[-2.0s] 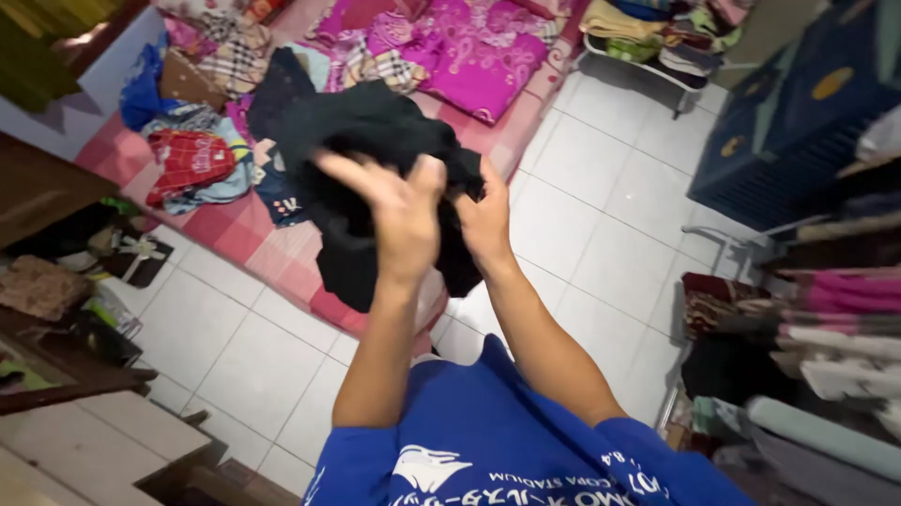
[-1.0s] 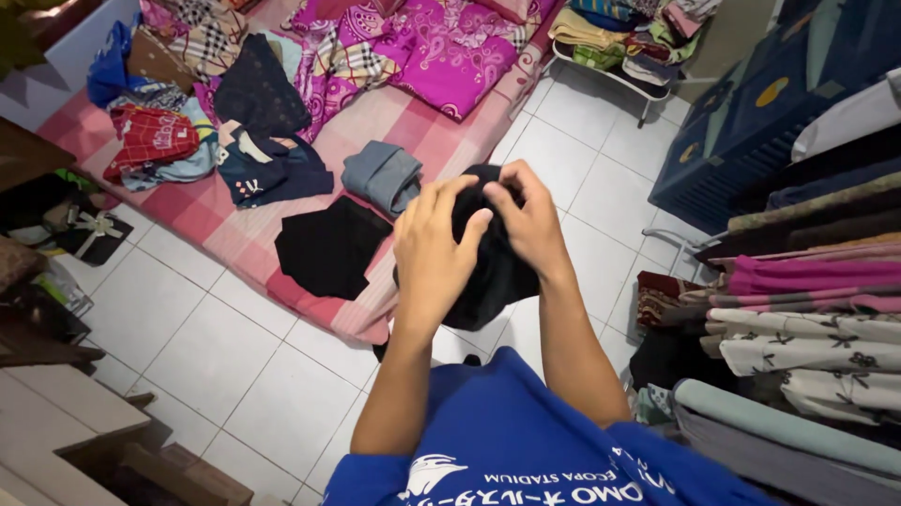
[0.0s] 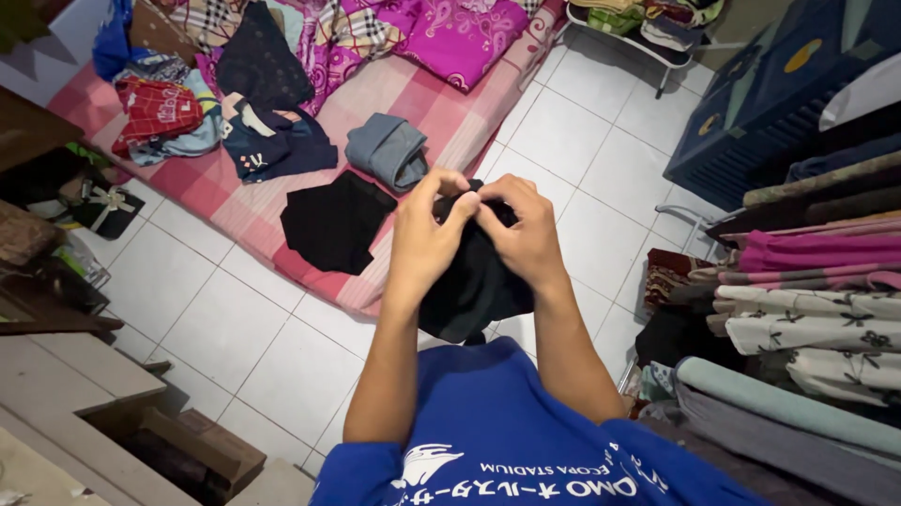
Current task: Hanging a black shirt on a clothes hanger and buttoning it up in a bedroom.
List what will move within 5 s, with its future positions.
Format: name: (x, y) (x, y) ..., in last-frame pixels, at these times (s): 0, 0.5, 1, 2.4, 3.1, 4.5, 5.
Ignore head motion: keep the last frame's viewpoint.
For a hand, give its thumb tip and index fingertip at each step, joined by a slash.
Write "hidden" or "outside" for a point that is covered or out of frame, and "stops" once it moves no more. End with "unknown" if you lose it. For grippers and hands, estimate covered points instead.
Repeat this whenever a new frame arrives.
black button-up shirt with white logo: (473, 281) (467, 286) (451, 289) (596, 274) (635, 241) (501, 196) (583, 192)
left hand: (471, 196)/(460, 188) (460, 195)/(455, 200) (411, 179)/(410, 186) (527, 249)/(506, 209) (574, 295)/(594, 262) (538, 144)/(550, 116) (581, 65)/(570, 57)
right hand: (473, 205)/(482, 199) (465, 218)/(472, 210) (461, 249)/(468, 249) (798, 195)/(789, 220) (807, 198)/(831, 163) (558, 224)/(563, 200) (634, 239)/(640, 227)

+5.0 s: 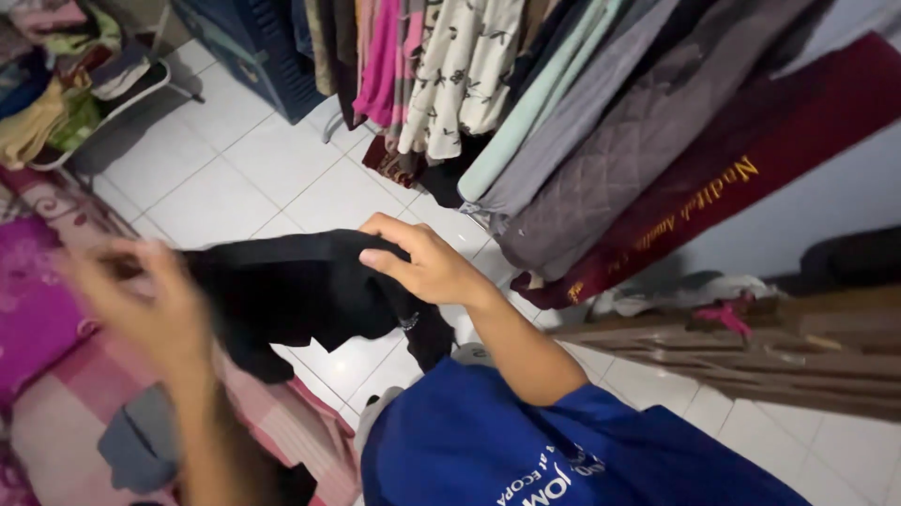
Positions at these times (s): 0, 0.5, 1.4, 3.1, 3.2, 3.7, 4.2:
black button-up shirt with white logo: (303, 292) (382, 284) (389, 286) (256, 208) (252, 219) (185, 203) (292, 134)
black hanger with metal hook: hidden hidden outside (464, 196) (431, 194) (317, 146) (350, 119)
left hand: (171, 254)/(159, 260) (369, 268)/(369, 258) (373, 252)/(368, 253) (243, 52)/(195, 34) (250, 58)/(199, 37) (315, 155)/(290, 112) (314, 154)/(255, 66)
right hand: (361, 268)/(356, 255) (403, 296)/(391, 275) outside (472, 210)/(479, 209) (432, 204)/(440, 203) (310, 183)/(308, 170) (320, 150)/(331, 123)

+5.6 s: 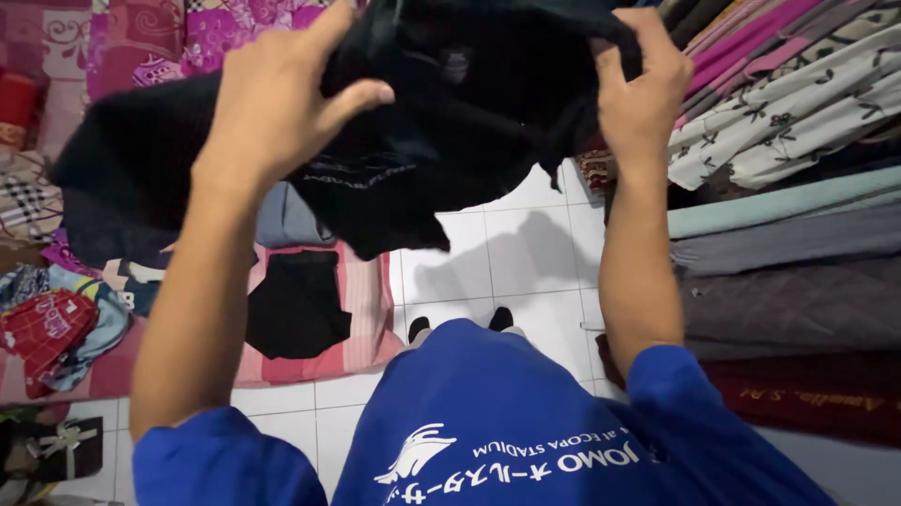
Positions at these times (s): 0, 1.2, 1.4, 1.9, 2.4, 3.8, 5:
black button-up shirt with white logo: (422, 126) (498, 135) (466, 146) (437, 135) (452, 197) (327, 290) (337, 268)
black hanger with metal hook: hidden (458, 122) (405, 132) (499, 219) (515, 160) (283, 332) (283, 332)
left hand: (383, 94)/(354, 8) (475, 187)/(454, 130) (457, 179)/(421, 135) (537, 251)/(527, 209) (541, 244)/(497, 188) (379, 388)/(363, 392) (322, 298)/(313, 293)
right hand: (602, 39)/(612, 19) (513, 138)/(531, 113) (472, 198)/(486, 138) (520, 199)/(475, 144) (519, 167)/(507, 156) (385, 351)/(376, 347) (336, 309)/(336, 303)

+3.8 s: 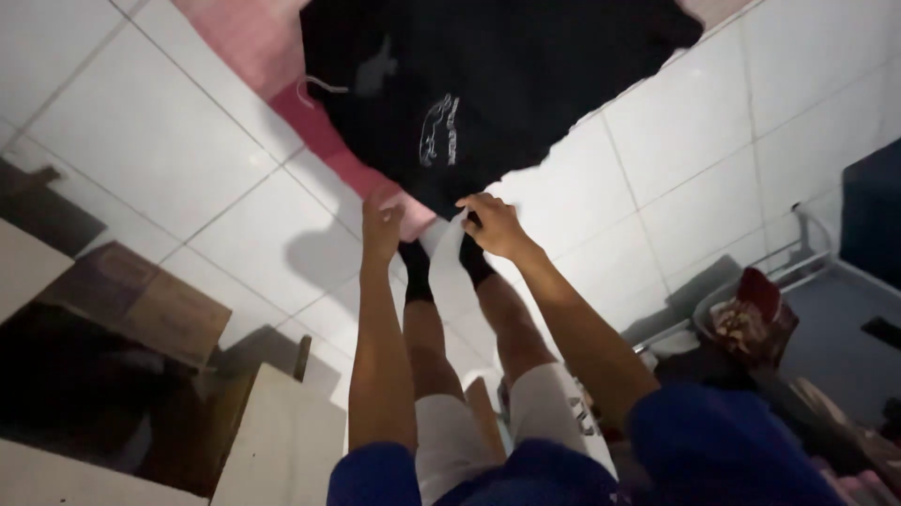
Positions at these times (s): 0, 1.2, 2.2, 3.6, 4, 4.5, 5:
black button-up shirt with white logo: (500, 77) (542, 75) (509, 74) (517, 62) (519, 60) (512, 60) (509, 55)
left hand: (403, 210)/(384, 188) (482, 73)/(484, 52) (489, 25)/(484, 19) (525, 47)/(521, 44) (526, 42)/(524, 44) (514, 44)/(514, 50) (513, 27)/(525, 27)
right hand: (463, 222)/(460, 204) (478, 108)/(487, 104) (534, 75)/(539, 74) (523, 65)/(531, 64) (528, 62)/(546, 52) (512, 64)/(531, 59) (531, 54)/(540, 52)

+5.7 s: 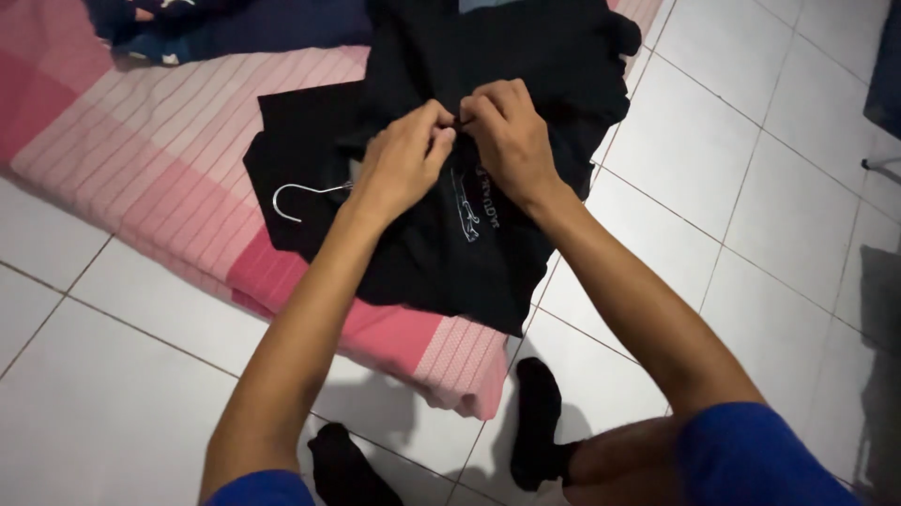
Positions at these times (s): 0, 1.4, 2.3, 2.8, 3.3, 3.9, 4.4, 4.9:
black button-up shirt with white logo: (458, 155) (422, 199) (428, 203) (444, 195) (436, 196) (430, 194) stops
black hanger with metal hook: (349, 183) (204, 195) (215, 188) stops
left hand: (449, 134)/(445, 119) (157, 202)/(140, 203) (284, 116)/(283, 97) (357, 174)/(358, 148) (348, 129)/(340, 130) (376, 135)/(368, 118) (382, 102)/(383, 95) (398, 119)/(398, 121)
right hand: (469, 120)/(467, 106) (532, 189)/(539, 164) (583, 153)/(583, 141) (399, 181)/(400, 161) (400, 180)/(404, 171) (413, 150)/(418, 139) (419, 135)/(424, 131) (408, 138)/(421, 133)

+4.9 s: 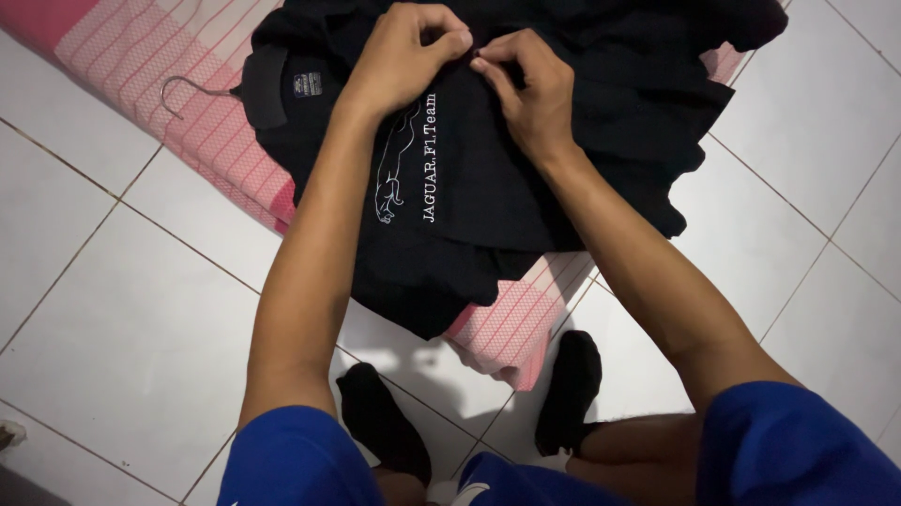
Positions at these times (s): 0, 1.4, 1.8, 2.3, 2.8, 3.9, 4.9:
left hand: (467, 35)/(465, 38) (458, 51)/(456, 46) (459, 43)/(454, 41) (478, 65)/(469, 42) (462, 51)/(460, 35) (463, 59)/(455, 37) (450, 51)/(448, 45)
right hand: (476, 60)/(491, 54) (465, 66)/(478, 45) (466, 68)/(480, 51) (478, 55)/(491, 38) (473, 63)/(489, 49) (467, 62)/(469, 45) (523, 104)/(533, 80)

